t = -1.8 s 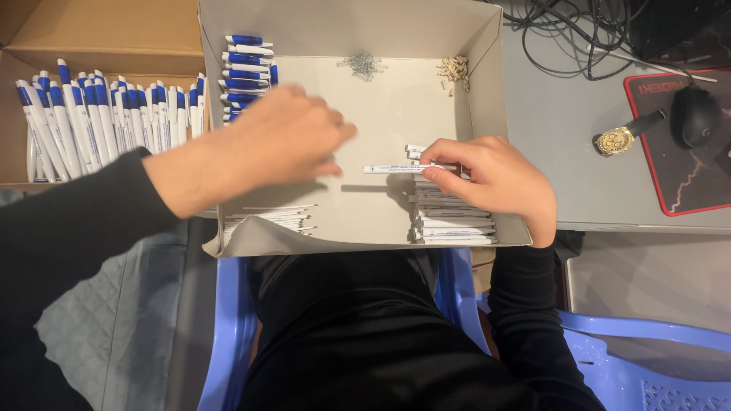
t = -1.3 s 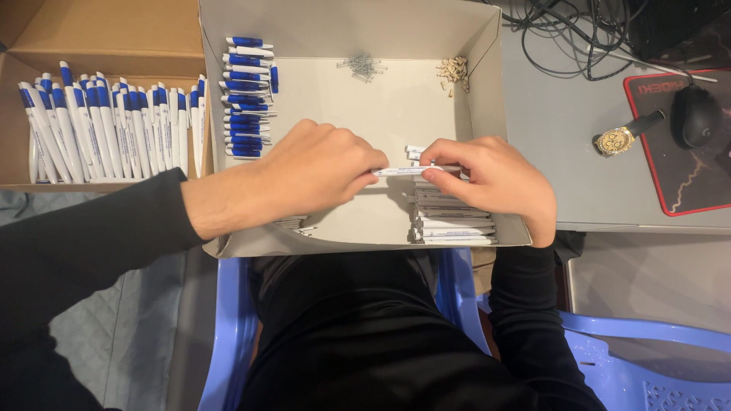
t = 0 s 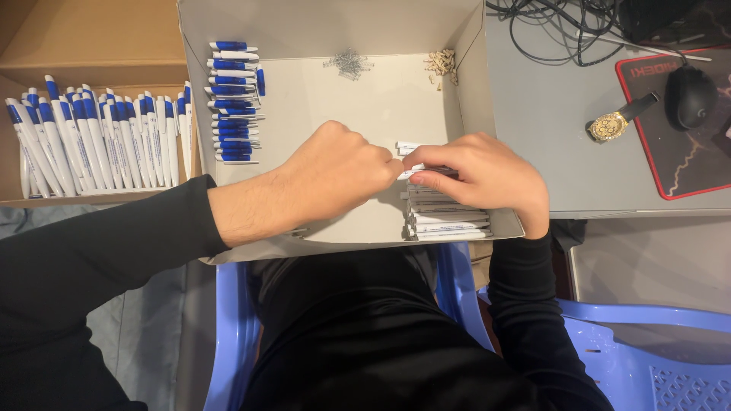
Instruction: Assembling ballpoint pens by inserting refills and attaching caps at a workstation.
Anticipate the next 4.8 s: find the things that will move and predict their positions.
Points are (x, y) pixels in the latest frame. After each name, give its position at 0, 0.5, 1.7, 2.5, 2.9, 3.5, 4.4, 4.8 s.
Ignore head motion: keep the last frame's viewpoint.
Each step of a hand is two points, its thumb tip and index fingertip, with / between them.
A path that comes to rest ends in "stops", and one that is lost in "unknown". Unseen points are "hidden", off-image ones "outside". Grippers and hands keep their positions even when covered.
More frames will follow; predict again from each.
thin white ink refill: hidden hidden (354, 167) (301, 181) (256, 201) (262, 212) hidden hidden
left hand: (369, 160)/(365, 177) (371, 159)/(365, 175) (319, 166)/(321, 166) (282, 172)/(280, 178) (249, 178)/(250, 187) (254, 198)/(255, 206) (375, 194)/(390, 186) (380, 194)/(385, 194)
right hand: (416, 175)/(414, 176) (418, 169)/(405, 170) (422, 163)/(391, 160) (420, 165)/(391, 162) (417, 175)/(406, 168) (421, 180)/(409, 169) (415, 183)/(406, 177) (415, 182)/(405, 180)

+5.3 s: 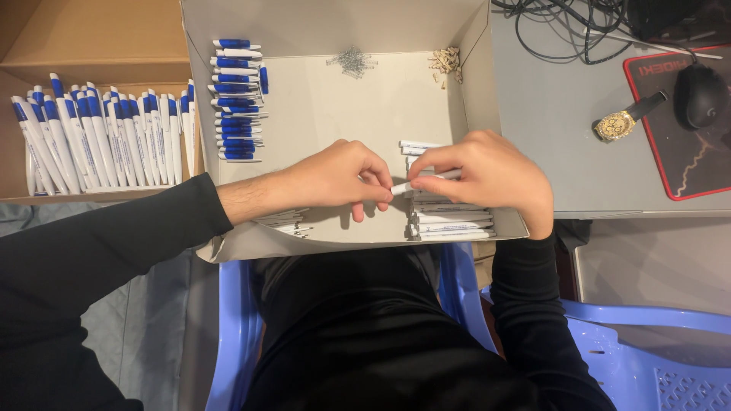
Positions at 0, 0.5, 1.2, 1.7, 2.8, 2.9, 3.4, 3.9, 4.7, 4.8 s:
white pen barrel: (429, 179) (424, 174) (420, 161) (370, 142) (403, 126) (408, 133) (412, 144) (414, 151) (416, 159) (416, 159)
left hand: (384, 200)/(390, 206) (382, 192)/(389, 198) (378, 187)/(388, 182) (332, 146)/(337, 144) (395, 148)/(396, 164) (394, 153)/(393, 167) (402, 160)/(407, 176) (407, 169)/(392, 185) (411, 178)/(395, 192) (412, 177)/(394, 193)
right hand: (421, 179)/(415, 181) (428, 180)/(408, 162) (421, 163)/(419, 156) (366, 137)/(379, 143) (399, 109)/(389, 127) (400, 117)/(387, 136) (405, 126)/(387, 153) (405, 132)/(389, 158) (405, 141)/(390, 168) (405, 141)/(391, 168)

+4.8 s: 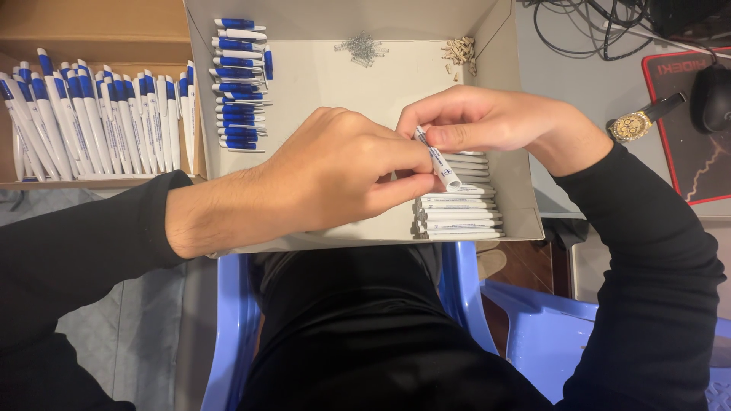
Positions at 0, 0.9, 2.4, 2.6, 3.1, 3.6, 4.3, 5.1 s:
white pen barrel: (437, 158) (421, 143) (414, 116) (432, 140) (443, 190) (455, 206) hidden hidden
left hand: (433, 176)/(412, 192) (410, 175)/(416, 180) (317, 156)/(295, 146) (333, 155)/(320, 145) (339, 112)/(333, 116) (341, 32)/(341, 37) (109, 41)/(114, 52) (183, 117)/(188, 139)
right hand: (429, 138)/(408, 165) (412, 117)/(388, 133) (393, 132)/(377, 132) (417, 155)/(405, 153) (455, 205)/(432, 191) (459, 214)/(459, 207) (461, 223)/(481, 222) (427, 182)/(429, 192)

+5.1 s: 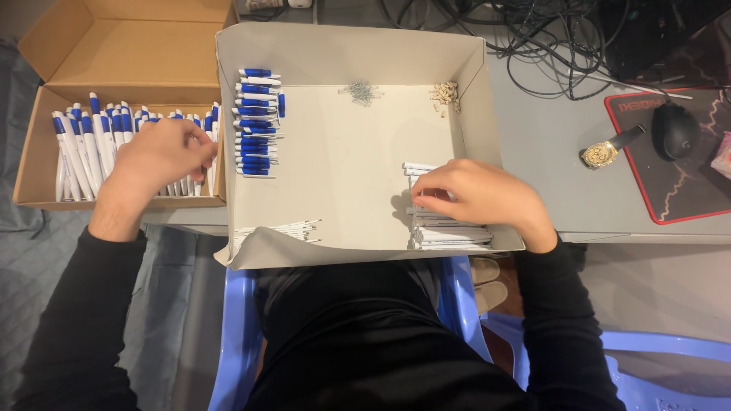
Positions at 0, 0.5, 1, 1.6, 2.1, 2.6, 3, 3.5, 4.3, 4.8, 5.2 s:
white pen with blue cap: (210, 158) (211, 161) (101, 53) (366, 175) (372, 180) (381, 190) (381, 195) (385, 187) (384, 190) stops
left hand: (208, 146)/(210, 165) (212, 154)/(208, 174) (147, 73)/(142, 81) (364, 187)/(382, 169) (328, 189)/(345, 169) (341, 196)/(355, 194) (344, 204)/(360, 202) (343, 198)/(354, 187) (345, 199)/(359, 191) (345, 201)/(361, 196) (345, 204)/(364, 199)
right hand: (419, 199)/(421, 209) (420, 203)/(416, 208) (420, 200)/(414, 204) (421, 202)/(417, 202) (430, 186)/(427, 203) (424, 195)/(425, 205) (429, 191)/(438, 210) (433, 180)/(443, 205) (431, 182)/(438, 201) stops

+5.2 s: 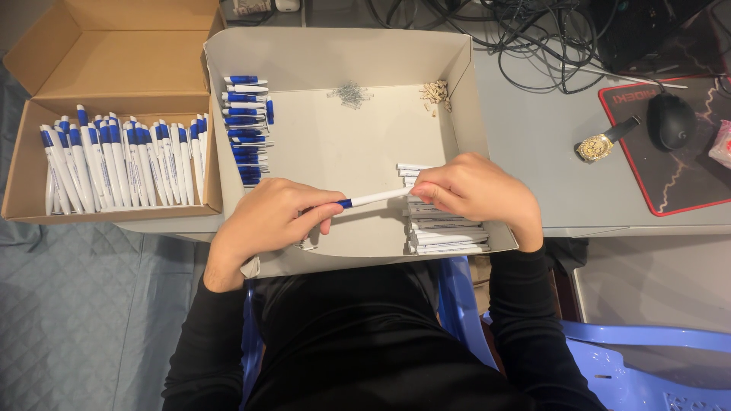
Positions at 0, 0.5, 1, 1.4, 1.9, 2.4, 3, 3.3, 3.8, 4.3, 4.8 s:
left hand: (333, 209)/(352, 203) (337, 211)/(342, 188) (332, 199)/(341, 195) (330, 196)/(338, 207) (333, 206)/(341, 182) (330, 197)/(340, 196) (332, 205)/(338, 185) (330, 201)/(337, 191) (330, 197)/(339, 198) (330, 190)/(332, 215) (335, 202)/(339, 188)
right hand: (418, 187)/(431, 203) (420, 180)/(430, 200) (420, 185)/(420, 202) (418, 189)/(420, 200) (418, 182)/(412, 194) (419, 189)/(417, 197) stops

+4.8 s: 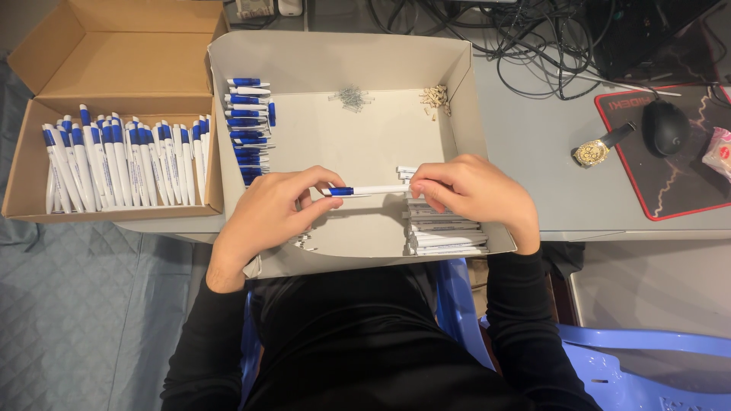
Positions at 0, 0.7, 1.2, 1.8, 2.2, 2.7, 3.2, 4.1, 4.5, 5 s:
white pen with blue cap: (370, 190) (371, 189) (370, 191) (370, 190) (370, 190) (371, 192) (369, 192) (370, 194) (370, 192) (368, 172)
left hand: (336, 202)/(341, 189) (336, 204)/(339, 186) (332, 197)/(341, 197) (332, 202)/(338, 187) (332, 197)/(339, 196) (328, 190)/(329, 215) (332, 200)/(340, 189) (331, 190)/(329, 212) (325, 185)/(317, 215) (317, 176)/(332, 173)

